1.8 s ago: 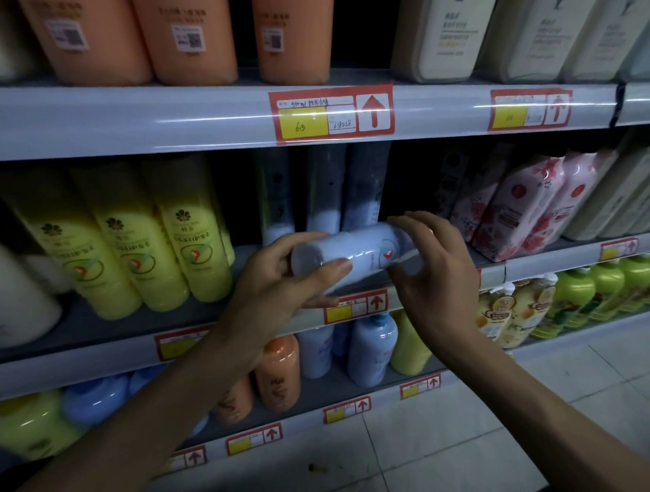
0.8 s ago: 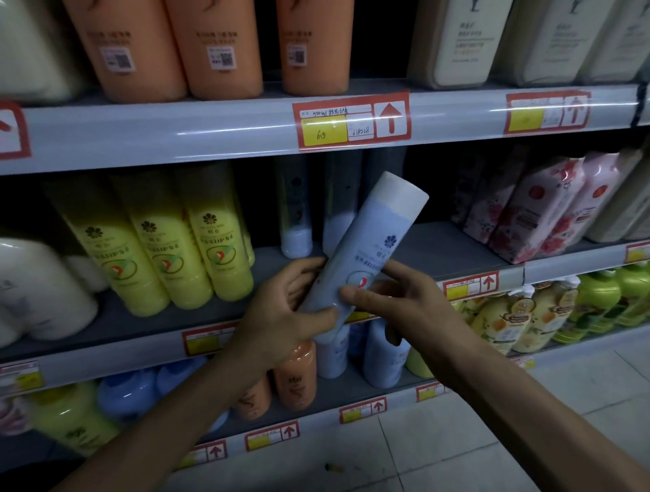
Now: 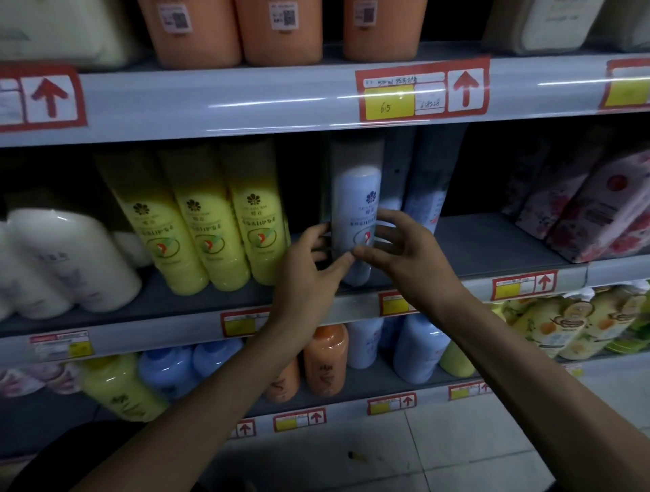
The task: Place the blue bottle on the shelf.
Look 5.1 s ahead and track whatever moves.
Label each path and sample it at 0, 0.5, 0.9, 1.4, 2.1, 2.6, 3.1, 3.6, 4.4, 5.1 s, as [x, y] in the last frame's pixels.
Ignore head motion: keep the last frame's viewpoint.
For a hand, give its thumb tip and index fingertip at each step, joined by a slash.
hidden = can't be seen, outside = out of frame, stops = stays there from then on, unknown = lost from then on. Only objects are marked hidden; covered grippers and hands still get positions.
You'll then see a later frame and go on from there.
light blue bottle with white cap: [355, 208] [347, 204] [344, 200] stops
light blue bottle with white cap: [396, 172] [396, 172] [396, 172] [396, 172] [396, 172] [396, 172] [396, 172] [396, 172] [434, 196] [451, 260]
light blue bottle with white cap: [431, 181] [431, 181] [431, 181] [431, 181] [446, 181] [513, 184] [503, 188] stops
left hand: [352, 252]/[335, 223] [346, 265]/[331, 250] [339, 257]/[328, 246] [338, 260]/[324, 262] [416, 262]/[409, 245] [408, 253]/[406, 234] [397, 258]/[396, 240] [381, 253]/[386, 241] [381, 240]/[390, 239] [440, 280]/[419, 227]
right hand: [357, 252]/[365, 218] [342, 266]/[362, 243] [339, 258]/[362, 238] [349, 263]/[363, 241] [406, 229]/[425, 220] [461, 229]/[487, 226] [467, 227]/[508, 219] [382, 241]/[405, 223] [399, 257]/[424, 246] [460, 263]/[447, 265]

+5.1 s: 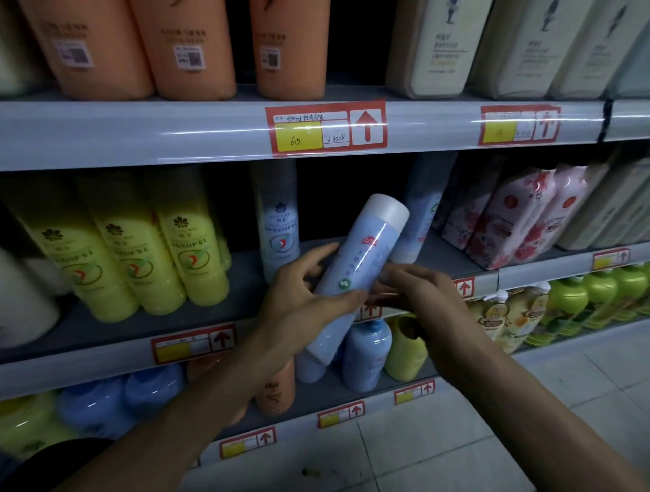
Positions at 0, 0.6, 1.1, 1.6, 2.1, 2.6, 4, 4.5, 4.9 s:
light blue bottle with white cap: [352, 279] [384, 263] [392, 232] [358, 219] [339, 213] [333, 208] [315, 206] stops
left hand: [365, 293]/[347, 244] [385, 297]/[376, 294] [365, 283]/[350, 240] [340, 275]/[331, 246] [333, 273]/[318, 244] [319, 275]/[317, 258] [308, 276]/[317, 263] [309, 275]/[318, 262] [309, 278]/[316, 268]
right hand: [384, 276]/[374, 279] [400, 239]/[377, 253] [362, 281]/[369, 264] [343, 253]/[350, 234] [329, 267]/[341, 240] [320, 264]/[343, 248] [303, 253]/[326, 244] [301, 255]/[324, 250] [316, 264]/[327, 246]

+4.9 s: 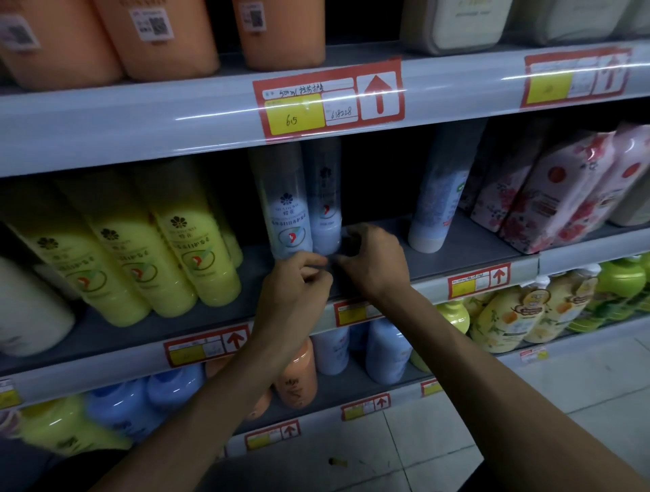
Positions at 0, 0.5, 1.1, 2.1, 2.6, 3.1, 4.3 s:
light blue bottle with white cap: [444, 188] [444, 188] [449, 183] [385, 296] [407, 231] [358, 215] [333, 210]
left hand: [324, 273]/[331, 261] [368, 278]/[372, 269] [378, 273]/[383, 264] [414, 295]/[410, 305] [389, 285]/[377, 247] [310, 274]/[281, 272] [317, 265]/[278, 264]
right hand: [331, 256]/[343, 236] [419, 257]/[435, 248] [411, 232]/[442, 221] [435, 251]/[449, 199] [387, 279]/[378, 262] [348, 252]/[358, 221] [326, 268]/[356, 246]

